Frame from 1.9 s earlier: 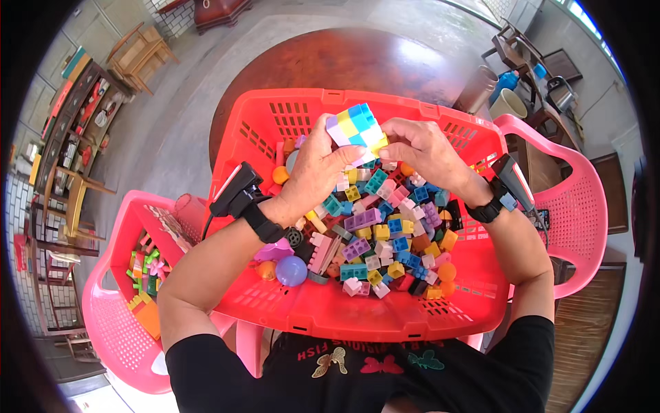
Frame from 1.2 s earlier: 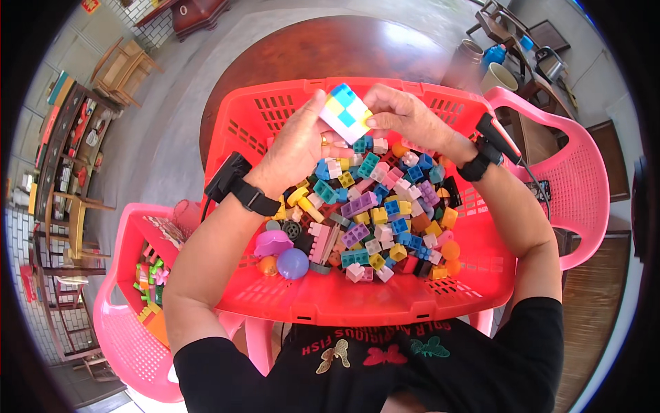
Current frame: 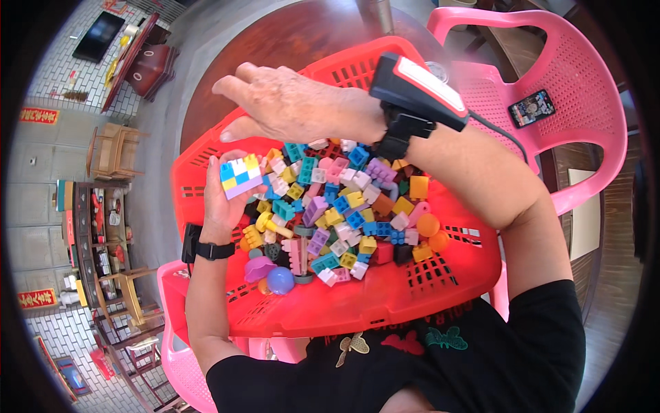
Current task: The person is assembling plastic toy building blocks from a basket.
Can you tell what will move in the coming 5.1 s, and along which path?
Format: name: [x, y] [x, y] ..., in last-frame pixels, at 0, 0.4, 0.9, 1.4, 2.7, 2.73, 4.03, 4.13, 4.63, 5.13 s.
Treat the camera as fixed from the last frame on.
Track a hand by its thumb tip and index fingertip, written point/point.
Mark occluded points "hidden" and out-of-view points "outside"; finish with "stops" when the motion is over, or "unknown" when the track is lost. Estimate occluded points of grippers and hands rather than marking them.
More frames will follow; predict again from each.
multicolored block assembly: [241, 176] [241, 178] [229, 171] [237, 173] [284, 184] [286, 184] [278, 173] [274, 171] [281, 185] [284, 178]
white square block: hidden hidden hidden hidden [262, 165] [263, 166] [266, 150] [267, 147] [273, 159] [274, 156]
left hand: [210, 156]/[242, 153] [214, 156]/[241, 156] [194, 154]/[228, 136] [195, 161]/[245, 132] [284, 191]/[290, 160] [285, 191]/[291, 161] [277, 179]/[274, 153] [274, 176]/[272, 154] [289, 186]/[270, 170] [292, 182]/[274, 166]
right hand: [226, 141]/[231, 95] [252, 127]/[256, 105] [337, 151]/[337, 144] [356, 138]/[353, 136] [267, 167]/[255, 155] [267, 168]/[255, 156] [273, 153]/[264, 143] [273, 152]/[265, 142] [279, 166]/[274, 155] [280, 165]/[270, 148]

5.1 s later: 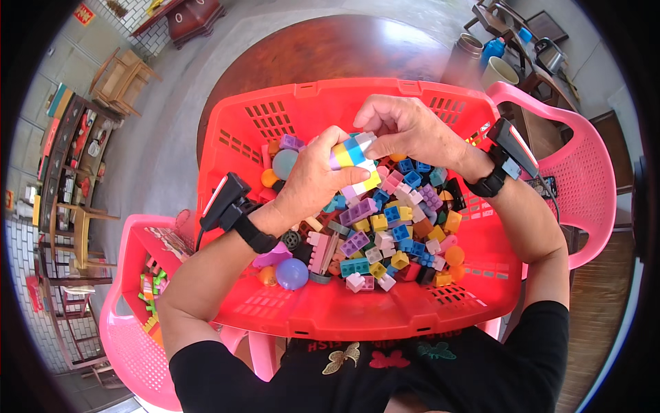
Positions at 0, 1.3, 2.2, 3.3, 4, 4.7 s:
multicolored block assembly: [356, 167] [332, 125] [325, 120] [331, 127] [340, 124] [347, 140]
white square block: [365, 141] [307, 108] [299, 103] [308, 109] [330, 96] [351, 113]
yellow square block: hidden hidden hidden hidden [384, 105] [375, 123]
left hand: [365, 174]/[350, 152] [322, 122]/[331, 113] [318, 117]/[326, 108] [328, 127]/[329, 114] [335, 128]/[335, 113] [353, 148]/[348, 124]
right hand: [368, 152]/[363, 132] [384, 159]/[378, 155] [396, 150]/[391, 146] [362, 188]/[353, 176] [388, 125]/[380, 101] [388, 127]/[382, 110]

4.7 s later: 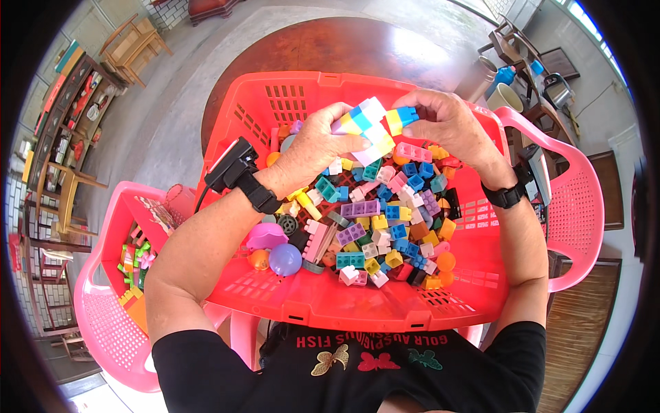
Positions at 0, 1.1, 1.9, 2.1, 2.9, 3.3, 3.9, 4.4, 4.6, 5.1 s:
multicolored block assembly: [364, 134] [366, 160] [370, 158] [366, 162] [361, 143] [362, 147] [347, 142] [328, 100] [330, 100] [346, 120]
white square block: [372, 109] [377, 136] [360, 139] [356, 140] [349, 122] [354, 125] [343, 117] [309, 81] [308, 82] [330, 98]
yellow square block: [394, 122] [383, 154] hidden hidden [371, 128] [372, 134] [357, 127] [330, 83] [329, 82] [349, 102]
blue square block: [408, 116] [394, 145] [383, 137] [379, 138] [389, 130] [387, 136] [369, 136] [349, 85] [351, 83] [367, 107]
left hand: [369, 142]/[367, 119] [375, 164]/[367, 146] [370, 164]/[370, 141] [371, 163]/[367, 143] [366, 147]/[363, 127] [371, 150]/[365, 130] [358, 127]/[357, 120] [325, 89]/[334, 84] [322, 88]/[330, 82] [340, 104]/[348, 101]
right hand: [406, 128]/[402, 111] [393, 156]/[389, 131] [383, 146]/[386, 134] [378, 150]/[382, 136] [385, 139]/[386, 128] [386, 146]/[386, 133] [367, 143]/[366, 110] [398, 126]/[396, 115] [402, 132]/[397, 121] [405, 152]/[396, 140]

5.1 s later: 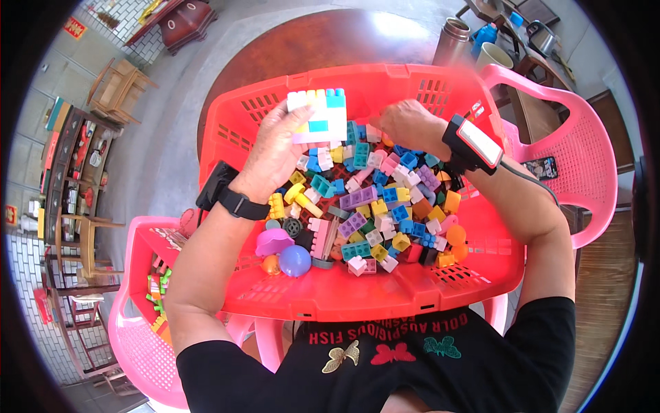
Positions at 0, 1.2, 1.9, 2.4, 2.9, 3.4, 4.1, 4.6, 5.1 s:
multicolored block assembly: [318, 117] [340, 124] [332, 116] [346, 114] [345, 120] [345, 125] [337, 122] [317, 109] [322, 115]
white square block: [297, 100] [323, 111] [313, 104] [324, 106] [319, 111] [319, 114] [315, 115] hidden hidden
yellow square block: [317, 99] [343, 116] [334, 106] [345, 102] [342, 105] [344, 108] [335, 110] hidden hidden
blue square block: [335, 99] [361, 123] [351, 107] [366, 97] [363, 98] [365, 103] [352, 105] [333, 97] [340, 104]
long pink block: hidden [339, 97] [321, 89] [332, 84] [329, 87] [329, 92] [323, 98] [311, 85] [319, 92]
left hand: [306, 104]/[316, 98] [341, 127]/[340, 107] [330, 113]/[333, 98] [344, 152]/[300, 62] [344, 150]/[314, 71] [345, 160]/[319, 77] [333, 119]/[333, 100] [314, 108]/[313, 91] [322, 113]/[320, 97]
right hand: [391, 133]/[380, 123] [367, 109]/[345, 85] [358, 151]/[335, 69] [372, 139]/[341, 62] [371, 144]/[334, 61] [373, 146]/[339, 71] [359, 153]/[328, 81] [369, 110]/[366, 103] [420, 159]/[400, 144]

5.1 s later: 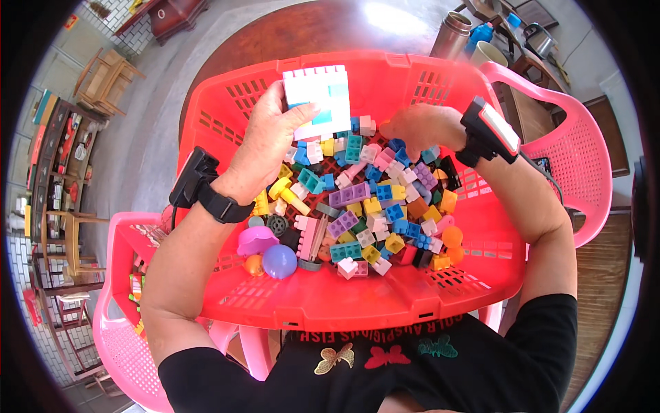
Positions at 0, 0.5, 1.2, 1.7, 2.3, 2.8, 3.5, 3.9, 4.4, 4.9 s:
multicolored block assembly: [317, 102] [321, 105] [318, 109] [324, 113] [323, 110] [327, 115] [332, 115] [333, 117] [334, 129] [329, 128]
blue square block: [336, 91] [341, 94] [339, 105] [345, 110] [343, 106] [348, 107] [353, 113] [355, 117] [356, 135] [351, 126]
long pink block: [315, 76] [319, 80] [318, 89] [324, 93] [324, 90] [326, 91] [332, 90] [334, 92] [338, 107] [334, 100]
small white block: hidden hidden hidden hidden hidden [371, 66] [359, 78] [361, 82] [365, 104] [359, 93]
small blue block: hidden hidden [370, 108] hidden hidden [402, 79] [397, 76] [397, 77] [394, 90] [388, 87]
left hand: [316, 100]/[314, 83] [322, 112]/[316, 87] [320, 104]/[319, 89] [323, 101]/[325, 89] [325, 98]/[328, 88] [318, 90]/[332, 91] [332, 105]/[330, 89] [335, 107]/[332, 90] [337, 114]/[336, 97] [329, 106]/[333, 92]
right hand: [419, 155]/[397, 138] [405, 139]/[383, 131] [375, 106]/[369, 98] [371, 128]/[356, 121] [369, 155]/[373, 139] [376, 66]/[370, 64] [364, 86]/[361, 74] [367, 91]/[364, 78] [369, 109]/[358, 100] [357, 99]/[349, 91]

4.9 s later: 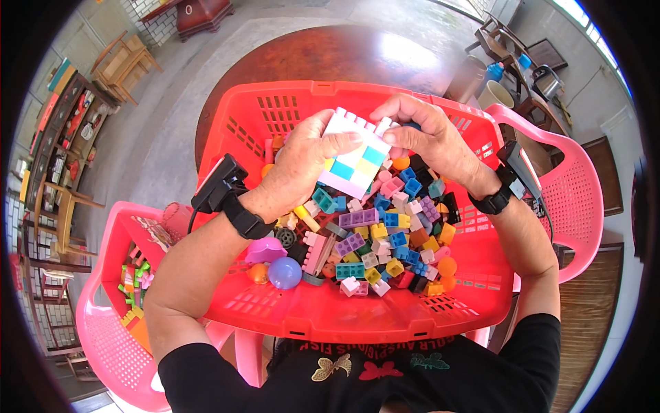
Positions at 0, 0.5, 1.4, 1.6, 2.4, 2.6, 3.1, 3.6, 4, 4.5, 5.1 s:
multicolored block assembly: [354, 155] [350, 141] [366, 168] [364, 164] [362, 174] [359, 162] [356, 134] [367, 147] [370, 153] [354, 131] [373, 157]
blue square block: [373, 156] [368, 141] [380, 172] [379, 168] [376, 181] [375, 170] [375, 129] [387, 133] [392, 142] [365, 114] hidden
long pink block: [361, 130] [356, 119] [368, 147] [367, 145] [366, 157] [362, 145] [355, 115] [361, 124] [363, 128] [342, 117] [361, 146]
small white block: [385, 128] [380, 115] [395, 150] [392, 146] [393, 165] [389, 152] [375, 102] [377, 106] [362, 100] [345, 92] [361, 118]
small blue block: [411, 126] [416, 115] [379, 127] [385, 126] [378, 144] [374, 131] [353, 99] [357, 105] [362, 110] [326, 103] [347, 131]
left hand: [357, 136]/[360, 122] [332, 99]/[356, 115] [370, 169]/[368, 143] [369, 164]/[364, 140] [369, 173]/[356, 149] [370, 162]/[359, 143] [341, 107]/[354, 112] [374, 152]/[360, 94] [374, 148]/[365, 99] [336, 104]/[335, 96] [355, 128]/[359, 129]
right hand: [383, 133]/[376, 125] [408, 91]/[391, 95] [379, 132]/[371, 125] [385, 125]/[374, 116] [380, 154]/[374, 137] [376, 145]/[369, 130] [373, 170]/[376, 85] [381, 174]/[376, 82] [386, 182]/[374, 87] [380, 161]/[379, 89] [376, 135]/[370, 120]

